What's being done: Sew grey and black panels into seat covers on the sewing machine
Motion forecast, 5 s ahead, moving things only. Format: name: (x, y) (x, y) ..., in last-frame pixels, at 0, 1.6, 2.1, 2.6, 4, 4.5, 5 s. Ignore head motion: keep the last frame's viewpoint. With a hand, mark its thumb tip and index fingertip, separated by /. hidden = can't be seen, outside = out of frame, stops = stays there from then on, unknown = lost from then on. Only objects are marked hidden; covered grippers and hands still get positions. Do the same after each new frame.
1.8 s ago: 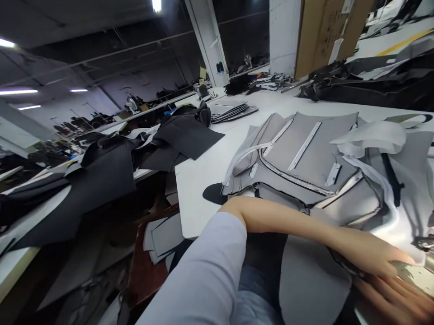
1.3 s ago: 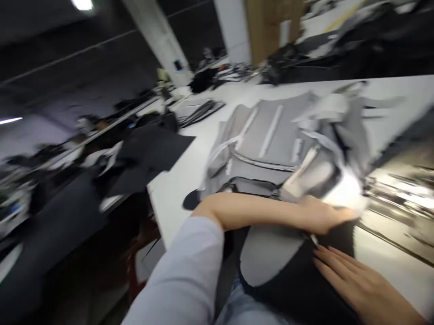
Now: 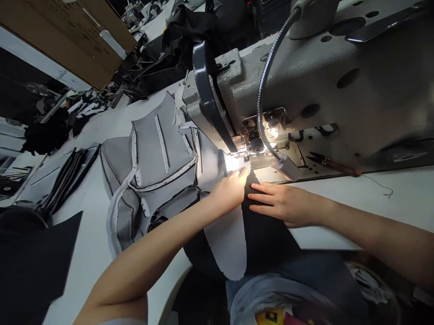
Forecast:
grey seat cover with white strips: (165, 172) hidden hidden (164, 178) hidden hidden (153, 185)
black panel with grey backing: (261, 235) hidden hidden (245, 258) hidden hidden (225, 241)

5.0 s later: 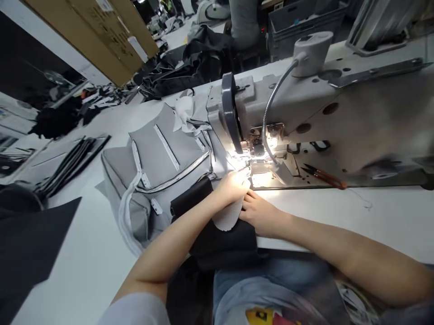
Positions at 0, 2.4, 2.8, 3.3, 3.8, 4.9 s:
grey seat cover with white strips: (163, 176) (150, 168) (154, 168) (163, 151) (157, 166) (167, 168)
black panel with grey backing: (220, 237) (211, 203) (208, 197) (208, 188) (219, 222) (223, 228)
right hand: (244, 222)/(235, 217) (261, 178)/(251, 175) (255, 176)/(248, 171) (251, 175)/(252, 174) unknown

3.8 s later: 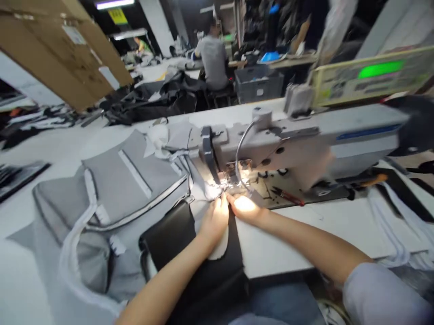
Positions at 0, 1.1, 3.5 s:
grey seat cover with white strips: (122, 203) (136, 204) (139, 195)
left hand: (219, 211)/(225, 198) (220, 208)/(222, 202) (219, 223)/(225, 197)

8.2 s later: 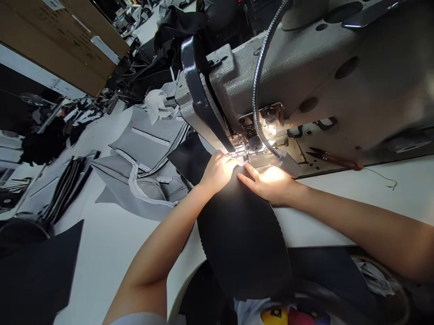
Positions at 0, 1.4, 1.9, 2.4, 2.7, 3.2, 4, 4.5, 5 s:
grey seat cover with white strips: (146, 161) (130, 164) (120, 164) (128, 165) (128, 162) (131, 159) (118, 168) (110, 173) (136, 163)
black panel with grey backing: (239, 230) (202, 199) (194, 209) (228, 252) (225, 250) (225, 245) (208, 201) (228, 215) (247, 233)
right hand: (258, 185)/(240, 175) (253, 159)/(250, 166) (254, 158)/(252, 163) (270, 148)/(265, 160) (266, 149)/(268, 162) (256, 173)/(246, 170) (254, 159)/(251, 163) (247, 164)/(247, 169) (261, 177)/(249, 169)

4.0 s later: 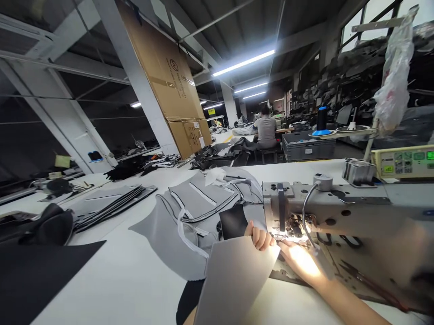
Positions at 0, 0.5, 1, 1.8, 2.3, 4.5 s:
grey seat cover with white strips: (193, 209) (196, 212) (206, 211) (215, 213) (212, 213) (180, 289)
black panel with grey backing: (236, 275) (258, 301) outside outside outside (288, 324)
left hand: (244, 216)/(253, 242) (277, 247)/(277, 278) (265, 248)/(268, 245) (273, 251)/(279, 252) (276, 252)/(275, 252) (267, 299)/(274, 269)
right hand: (286, 250)/(282, 254) (280, 251)/(279, 257) (293, 273)/(280, 258) (290, 265)/(282, 258) (287, 263)/(283, 264) outside

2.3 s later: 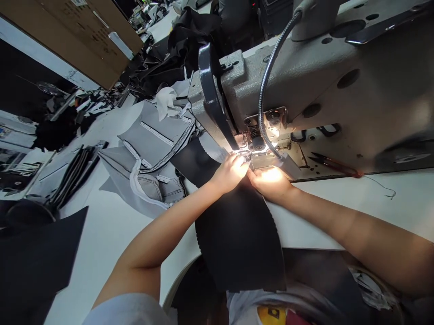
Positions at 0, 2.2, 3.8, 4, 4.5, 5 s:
grey seat cover with white strips: (149, 155) (135, 241) (155, 225) (150, 226) (153, 221) (157, 221)
black panel with grey backing: (237, 230) (254, 217) (241, 226) (241, 229) (222, 233) (225, 223)
left hand: (245, 167)/(245, 166) (236, 206)/(241, 183) (241, 171)/(244, 167) (238, 173)/(242, 168) (241, 177)/(245, 173) (246, 170)/(253, 167)
right hand: (255, 173)/(253, 174) (223, 248)/(222, 236) (263, 201)/(241, 194) (267, 217)/(240, 214) (239, 211)/(227, 205) (242, 211)/(223, 203)

